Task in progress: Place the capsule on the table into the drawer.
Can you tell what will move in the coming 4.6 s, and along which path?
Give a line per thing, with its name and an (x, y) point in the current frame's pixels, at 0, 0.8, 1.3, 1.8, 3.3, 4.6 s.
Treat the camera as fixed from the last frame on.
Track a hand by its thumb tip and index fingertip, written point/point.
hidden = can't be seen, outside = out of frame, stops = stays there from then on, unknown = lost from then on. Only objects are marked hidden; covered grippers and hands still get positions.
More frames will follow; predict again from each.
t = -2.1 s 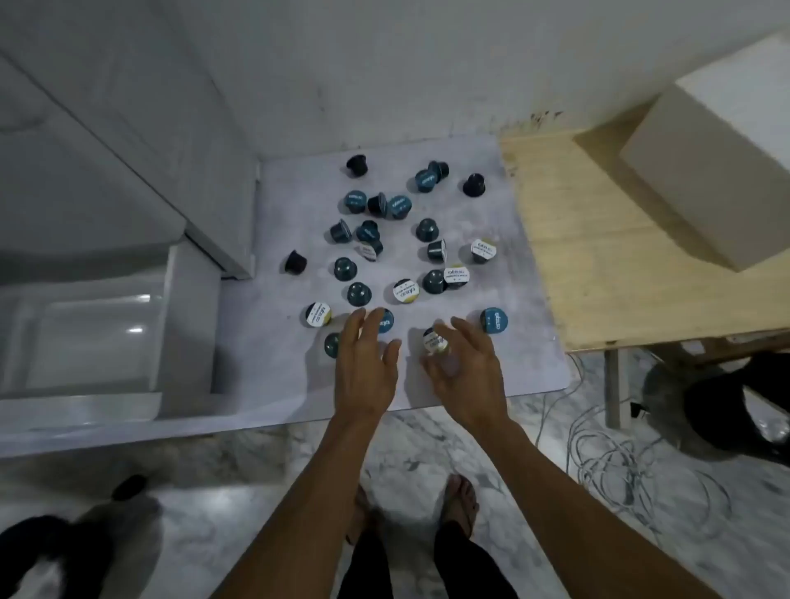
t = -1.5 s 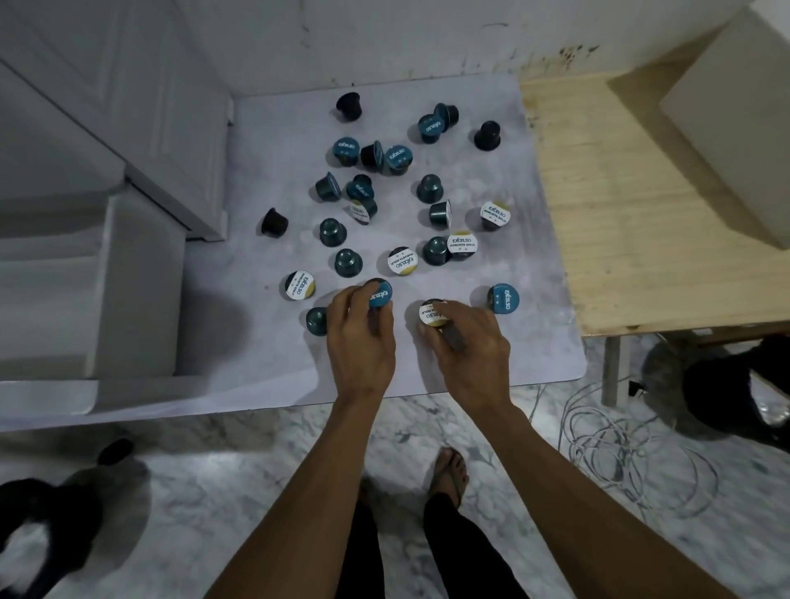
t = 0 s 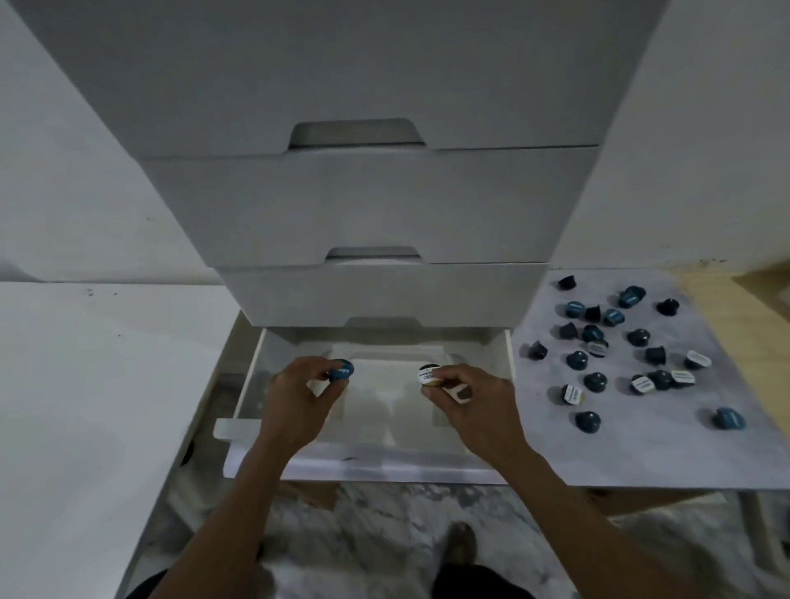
teal-lidded coffee capsule: (341, 369) (346, 411) (337, 421) stops
white-lidded coffee capsule: (430, 374) (361, 412) (362, 421) stops
white-lidded coffee capsule: (588, 421) (588, 421) (588, 421) (588, 421) (588, 421) (609, 414)
left hand: (343, 381)/(342, 367) (338, 414)/(343, 409) (332, 423)/(329, 415) (334, 417)/(333, 407) (577, 403)/(581, 379) (584, 409)/(577, 397)
right hand: (426, 389)/(430, 376) (363, 420)/(363, 411) (367, 433)/(366, 420) (353, 426)/(357, 416) (619, 406)/(603, 388) (618, 425)/(618, 413)

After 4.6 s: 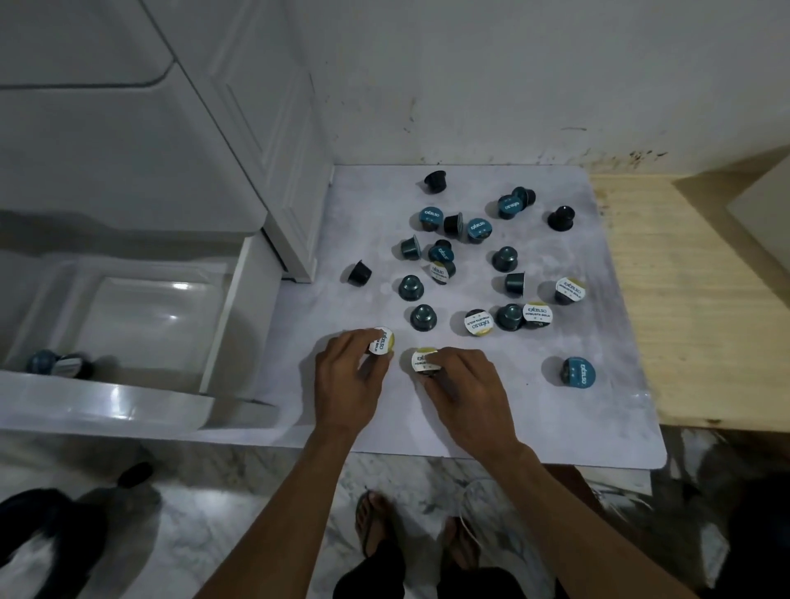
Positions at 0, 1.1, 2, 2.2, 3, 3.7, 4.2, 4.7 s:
white-lidded coffee capsule: (380, 342) (2, 240) (97, 349) (104, 355) (95, 369) stops
white-lidded coffee capsule: (426, 359) (122, 249) (140, 355) (140, 355) (125, 371) stops
left hand: (387, 352)/(381, 335) outside (69, 366)/(81, 348) (71, 370)/(85, 352) (71, 357)/(75, 344) (147, 270)/(139, 256) (429, 328)/(422, 295) (426, 329)/(426, 318)
right hand: (427, 375)/(433, 358) (103, 277)/(105, 245) (120, 364)/(124, 351) (131, 366)/(125, 352) (113, 361)/(110, 350) (176, 246)/(179, 226) (498, 331)/(505, 304) (464, 342)/(468, 317)

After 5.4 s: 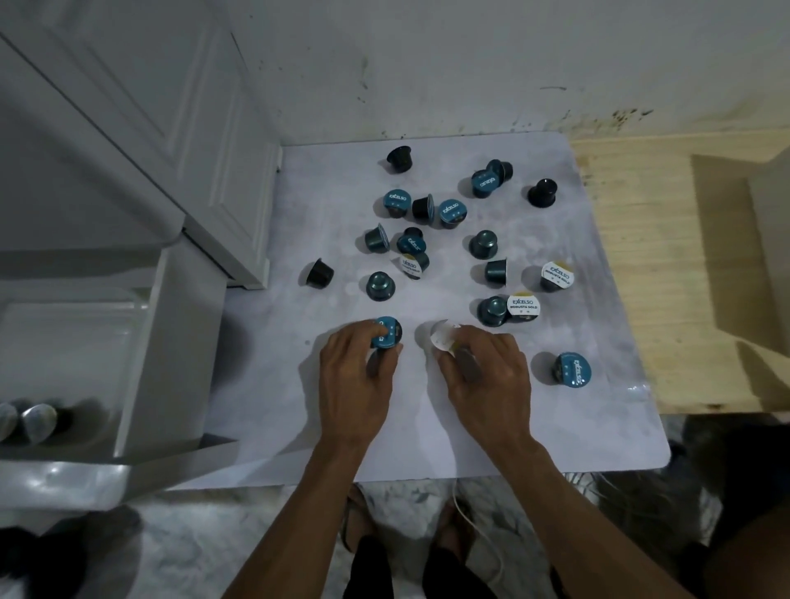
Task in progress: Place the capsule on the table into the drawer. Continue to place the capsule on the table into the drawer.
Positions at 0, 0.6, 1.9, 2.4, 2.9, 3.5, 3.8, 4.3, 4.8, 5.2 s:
teal-lidded coffee capsule: (386, 332) (214, 334) (59, 374) (66, 387) (77, 412) (70, 415) stops
white-lidded coffee capsule: (446, 336) (339, 307) (68, 377) (89, 393) (92, 420) (94, 420) (93, 421) (102, 417) stops
left hand: (397, 348)/(380, 332) (226, 362)/(190, 327) (43, 396)/(35, 377) (47, 393)/(49, 374) (53, 401)/(84, 387) (35, 425)/(69, 391) (36, 422)/(62, 392) (22, 414)/(47, 375) outside (294, 279)/(284, 268)
right hand: (443, 349)/(451, 336) (337, 347)/(350, 325) (59, 374)/(75, 364) (77, 380)/(87, 353) (75, 390)/(101, 391) (80, 389)/(104, 376) (81, 394)/(101, 378) (46, 388)/(80, 361) outside/(25, 235) (392, 264)/(395, 239)

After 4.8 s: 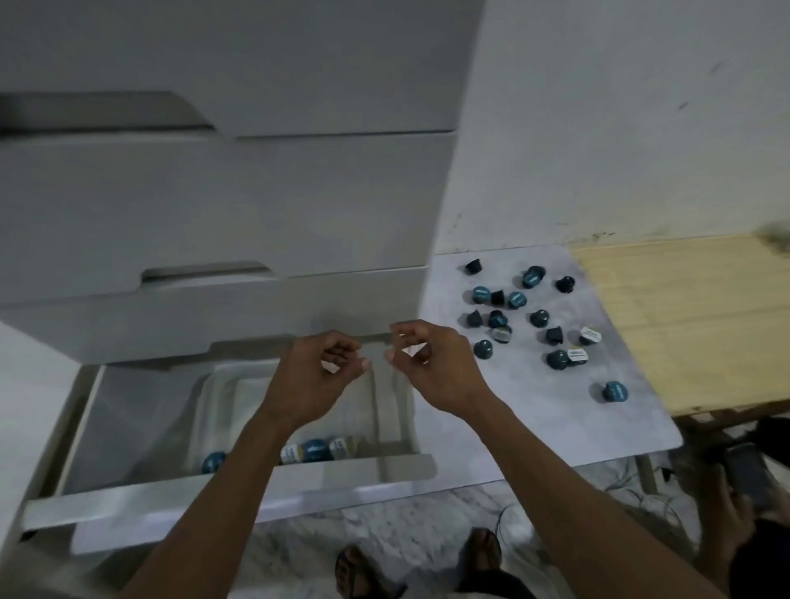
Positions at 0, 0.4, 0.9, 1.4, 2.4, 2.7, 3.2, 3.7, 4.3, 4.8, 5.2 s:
teal-lidded coffee capsule: (443, 340) (448, 339) (454, 337) (451, 344) (471, 347) (451, 339) (183, 410) (205, 425) (221, 431) stops
teal-lidded coffee capsule: (483, 350) (483, 350) (484, 349) (490, 354) (512, 350) (500, 333) (313, 391) (245, 422) (248, 426) (248, 435) (251, 434)
left hand: (370, 362)/(362, 350) (500, 344)/(494, 339) (463, 326)/(436, 322) (462, 349)/(456, 341) (479, 355)/(472, 344) (461, 350)/(450, 335) (188, 425)/(177, 410) (206, 439)/(207, 423) (214, 445)/(217, 428) (214, 430)/(218, 425) (213, 429)/(219, 419)
right hand: (388, 352)/(391, 330) (547, 333)/(542, 320) (494, 359)/(480, 335) (497, 355)/(489, 342) (518, 360)/(523, 346) (506, 347)/(514, 331) (309, 410)/(313, 391) (241, 435)/(240, 421) (253, 437)/(249, 425) (251, 438)/(246, 428) (252, 423)/(250, 411)

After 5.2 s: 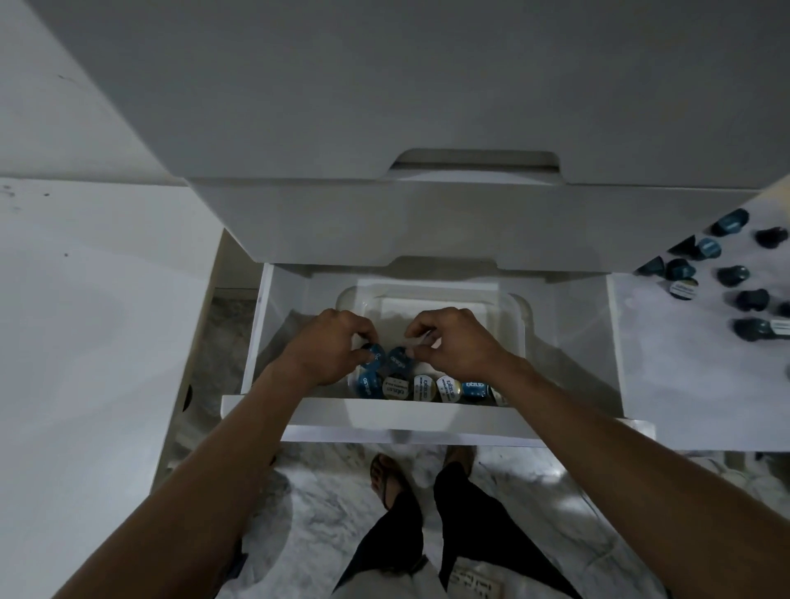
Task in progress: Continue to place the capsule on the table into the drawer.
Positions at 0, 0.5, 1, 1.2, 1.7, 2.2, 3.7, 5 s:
teal-lidded coffee capsule: (752, 329) (752, 329) (752, 329) (752, 329) (752, 329) (750, 333) outside (432, 345)
teal-lidded coffee capsule: outside outside outside outside outside outside outside (461, 349)
left hand: (373, 352)/(376, 341) (477, 342)/(467, 320) outside outside (788, 339)/(764, 306) (765, 341)/(756, 328) outside (433, 361)/(434, 346)
right hand: (412, 352)/(408, 338) (507, 340)/(508, 311) outside outside outside outside outside (465, 359)/(460, 347)

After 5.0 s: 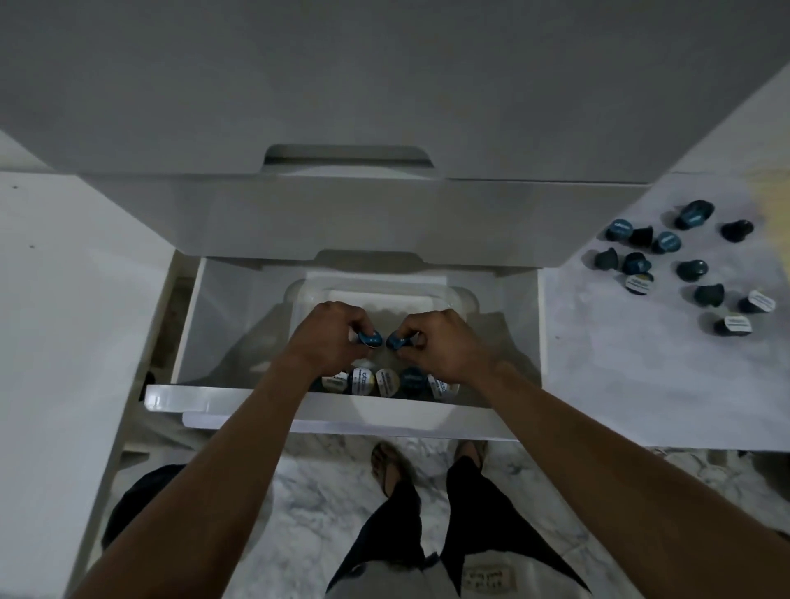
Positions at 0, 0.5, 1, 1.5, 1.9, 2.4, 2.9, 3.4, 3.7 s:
teal-lidded coffee capsule: (369, 338) (365, 349) (367, 353) (366, 355) (366, 355) (366, 355) hidden hidden hidden
teal-lidded coffee capsule: (399, 342) (397, 347) (392, 355) (393, 357) (393, 357) (393, 357) (393, 357) hidden hidden
left hand: (368, 354)/(370, 339) (369, 360)/(368, 346) (365, 354)/(365, 345) (365, 340)/(363, 328) (412, 332)/(406, 315) (720, 338)/(712, 332) (735, 335)/(731, 306) (749, 335)/(737, 317) (747, 334)/(740, 318)
right hand: (399, 352)/(396, 340) (405, 356)/(400, 344) (398, 353)/(392, 347) (399, 340)/(395, 324) (427, 336)/(428, 306) (768, 319)/(762, 307) outside (766, 312)/(767, 298) (760, 315)/(764, 302)

